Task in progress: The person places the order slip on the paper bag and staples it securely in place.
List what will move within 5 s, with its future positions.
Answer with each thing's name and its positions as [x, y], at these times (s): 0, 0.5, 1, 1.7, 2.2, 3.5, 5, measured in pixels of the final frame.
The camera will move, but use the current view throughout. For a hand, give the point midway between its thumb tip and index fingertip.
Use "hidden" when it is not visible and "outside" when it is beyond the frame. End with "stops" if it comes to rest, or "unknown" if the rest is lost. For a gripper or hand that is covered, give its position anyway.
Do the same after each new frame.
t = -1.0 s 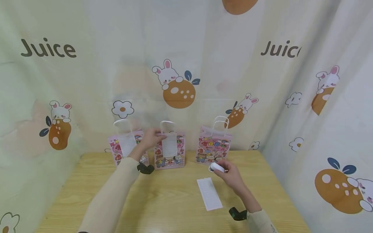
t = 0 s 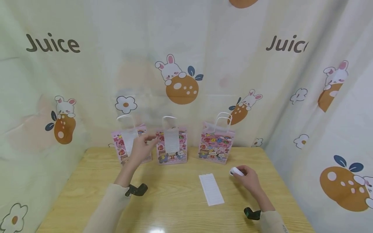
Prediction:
white paper order slip: [212, 189] [212, 189] [212, 189] [212, 189] [212, 189] [209, 189] [206, 162]
small white stapler: [237, 172] [240, 176] [240, 178] [240, 178] [238, 178] hidden [241, 179]
left hand: [165, 138] [162, 163] [168, 177] [181, 174] [194, 164] [208, 173] [214, 148]
right hand: [240, 169] [243, 172] [244, 175] [244, 176] [242, 171] [229, 168] [237, 132]

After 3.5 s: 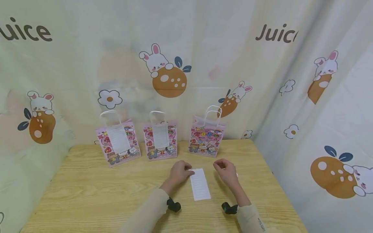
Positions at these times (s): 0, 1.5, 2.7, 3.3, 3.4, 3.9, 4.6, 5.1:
pink cartoon paper bag: [206, 138] [207, 138] [199, 158] [190, 165] [187, 165] [171, 167] [160, 169] [161, 169]
white paper order slip: [200, 184] [197, 157] [195, 153] [184, 162] [183, 163] [170, 165] [159, 166] [160, 166]
left hand: [199, 168] [204, 143] [199, 139] [190, 144] [188, 145] [172, 150] [162, 153] [162, 153]
right hand: [219, 162] [228, 126] [219, 139] [201, 150] [199, 151] [184, 152] [175, 154] [175, 153]

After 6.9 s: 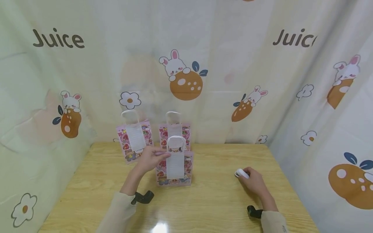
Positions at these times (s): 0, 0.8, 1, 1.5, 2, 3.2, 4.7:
small white stapler: [242, 174] [204, 158] [191, 156] [177, 151] [175, 153] [178, 154] [174, 153]
left hand: [176, 153] [177, 154] [176, 153] [177, 154] [177, 153] [185, 154] [184, 155]
right hand: [245, 171] [206, 157] [194, 154] [181, 151] [179, 151] [191, 153] [180, 158]

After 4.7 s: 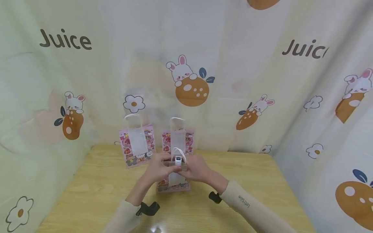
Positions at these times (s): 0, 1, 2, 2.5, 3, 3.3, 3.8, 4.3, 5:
pink cartoon paper bag: [174, 175] [174, 176] [177, 177] [178, 176] [179, 175] [186, 170] [205, 161] [217, 158] [212, 155]
white paper order slip: [177, 175] [177, 175] [180, 175] [180, 173] [180, 172] [188, 167] [207, 157] [219, 155] [213, 152]
small white stapler: [178, 161] [177, 163] [180, 163] [191, 156] [209, 159] [223, 166] [236, 180] [235, 186] [234, 189]
left hand: [187, 163] [186, 163] [186, 163] [183, 161] [184, 161] [191, 157] [209, 147] [222, 145] [219, 140]
right hand: [183, 165] [187, 162] [186, 161] [200, 154] [215, 158] [227, 165] [237, 176] [237, 183] [237, 185]

